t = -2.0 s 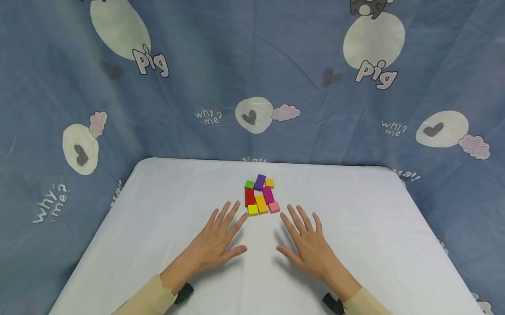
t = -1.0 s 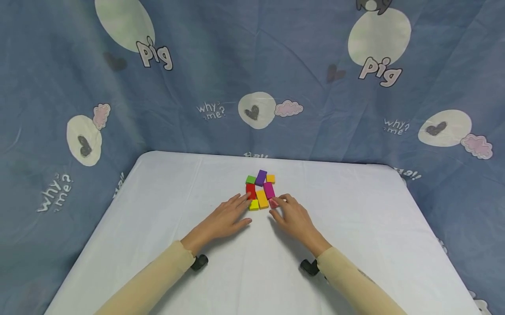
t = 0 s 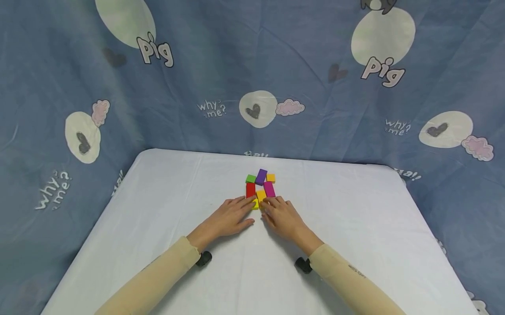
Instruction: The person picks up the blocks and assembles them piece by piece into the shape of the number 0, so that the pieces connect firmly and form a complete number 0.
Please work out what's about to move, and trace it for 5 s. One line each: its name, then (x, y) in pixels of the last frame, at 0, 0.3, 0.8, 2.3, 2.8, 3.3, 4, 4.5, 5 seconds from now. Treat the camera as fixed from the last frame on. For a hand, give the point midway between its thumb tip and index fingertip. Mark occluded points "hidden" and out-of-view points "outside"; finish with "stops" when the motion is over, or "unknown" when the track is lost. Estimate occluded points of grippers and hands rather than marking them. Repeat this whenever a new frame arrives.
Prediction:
long orange rectangular block: (262, 199) (263, 200) (265, 205) (267, 211) (269, 214) (266, 220) (268, 220) (267, 227) (267, 231)
right hand: (254, 209) (254, 211) (256, 216) (257, 217) (259, 221) (260, 225) (262, 219) (261, 224) (260, 229)

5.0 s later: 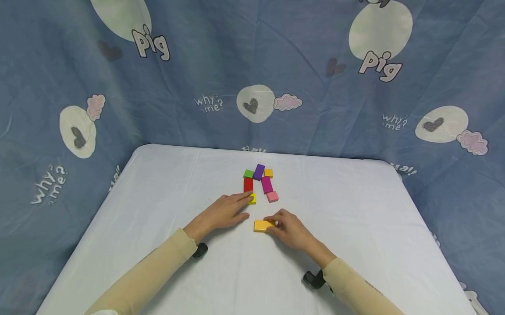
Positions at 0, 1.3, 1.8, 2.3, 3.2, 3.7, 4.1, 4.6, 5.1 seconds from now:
small yellow square block: (252, 199) (252, 199) (255, 200) (254, 202) (250, 205) (250, 211) (250, 214) (250, 217) (249, 219)

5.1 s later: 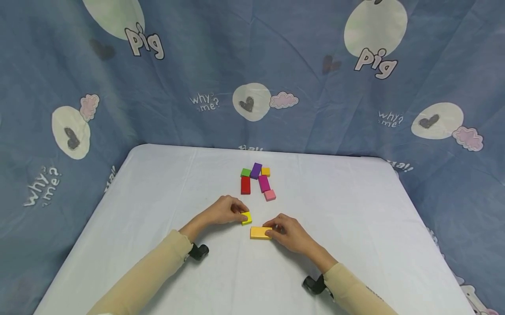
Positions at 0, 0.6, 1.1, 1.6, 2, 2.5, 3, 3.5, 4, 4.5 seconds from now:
left hand: (241, 216) (241, 217) (241, 217) (241, 219) (240, 220) (240, 221) (239, 217) (245, 232) (247, 241) (247, 242)

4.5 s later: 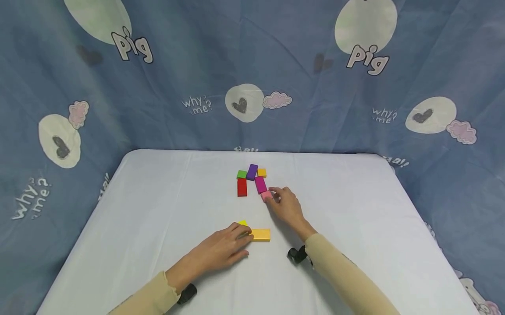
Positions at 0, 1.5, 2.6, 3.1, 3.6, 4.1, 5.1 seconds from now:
small pink square block: (267, 196) (266, 202) (268, 207) (269, 210) (270, 213) (270, 214) (272, 219)
right hand: (260, 193) (259, 201) (260, 204) (262, 207) (262, 209) (263, 212) (264, 216)

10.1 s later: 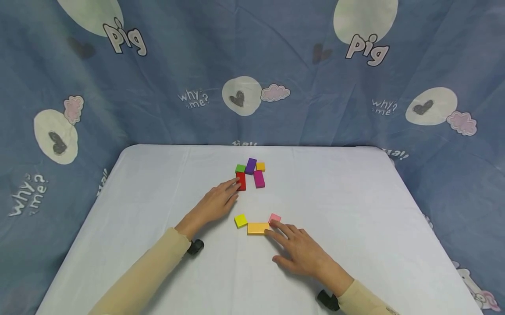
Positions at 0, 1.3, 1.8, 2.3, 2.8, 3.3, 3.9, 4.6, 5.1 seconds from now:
red rectangular block: (241, 181) (239, 189) (239, 192) (239, 193) (240, 195) (240, 197) (240, 201) stops
left hand: (233, 191) (231, 196) (232, 199) (233, 191) (234, 194) (234, 196) (234, 199) stops

